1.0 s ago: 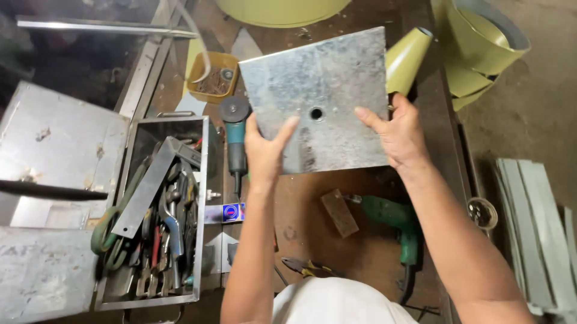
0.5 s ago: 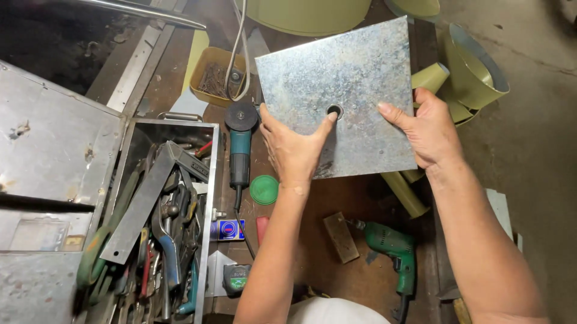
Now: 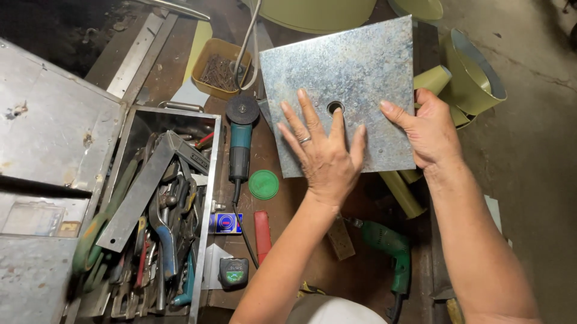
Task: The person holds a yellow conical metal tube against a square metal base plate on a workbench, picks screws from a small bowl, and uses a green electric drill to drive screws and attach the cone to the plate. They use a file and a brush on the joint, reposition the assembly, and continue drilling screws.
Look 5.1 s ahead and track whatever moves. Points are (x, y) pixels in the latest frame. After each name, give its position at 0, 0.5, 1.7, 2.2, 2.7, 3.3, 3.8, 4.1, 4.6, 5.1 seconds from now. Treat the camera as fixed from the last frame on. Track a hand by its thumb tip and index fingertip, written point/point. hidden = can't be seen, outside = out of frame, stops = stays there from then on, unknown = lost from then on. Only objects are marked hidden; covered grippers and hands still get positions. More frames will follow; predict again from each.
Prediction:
yellow conical tube with square metal base plate: (339, 97) (350, 107) (340, 172) (302, 175) (263, 182) (272, 173) (313, 158) (330, 163) (352, 172) (356, 170)
green electric drill: (388, 243) (388, 243) (388, 243) (388, 243) (388, 243) (392, 205) (489, 236) (430, 236) (406, 242) (401, 244)
left hand: (365, 128)/(340, 107) (380, 129)/(345, 121) (278, 169)/(290, 159) (255, 206)/(227, 184) (293, 189)/(281, 177) (300, 175)/(287, 165) (337, 173)/(324, 163) (348, 173)/(331, 154) (363, 178)/(347, 166) (368, 181)/(353, 162)
right hand: (384, 106)/(388, 96) (395, 121)/(398, 110) (387, 173)/(395, 125) (292, 185)/(304, 164) (357, 208)/(373, 197) (372, 222)/(372, 218) (466, 253)/(468, 226) (412, 253)/(419, 231) (399, 264)/(408, 241) (396, 263)/(408, 240)

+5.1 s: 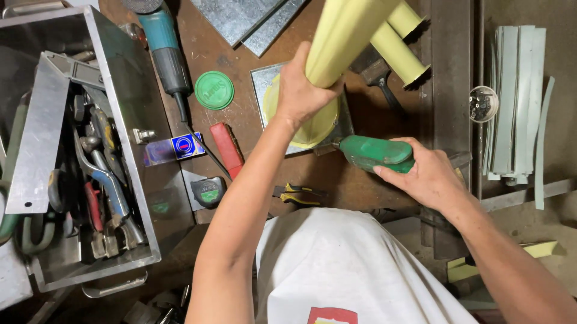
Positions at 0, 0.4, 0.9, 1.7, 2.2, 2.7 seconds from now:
yellow conical tube with square metal base plate: (328, 65) (340, 69) (353, 73) (353, 75) (355, 74) (368, 78)
left hand: (344, 77)/(323, 53) (351, 82)/(328, 63) (364, 89)/(339, 62) (358, 94)/(341, 71) (362, 90)/(343, 69) (370, 92)/(357, 70)

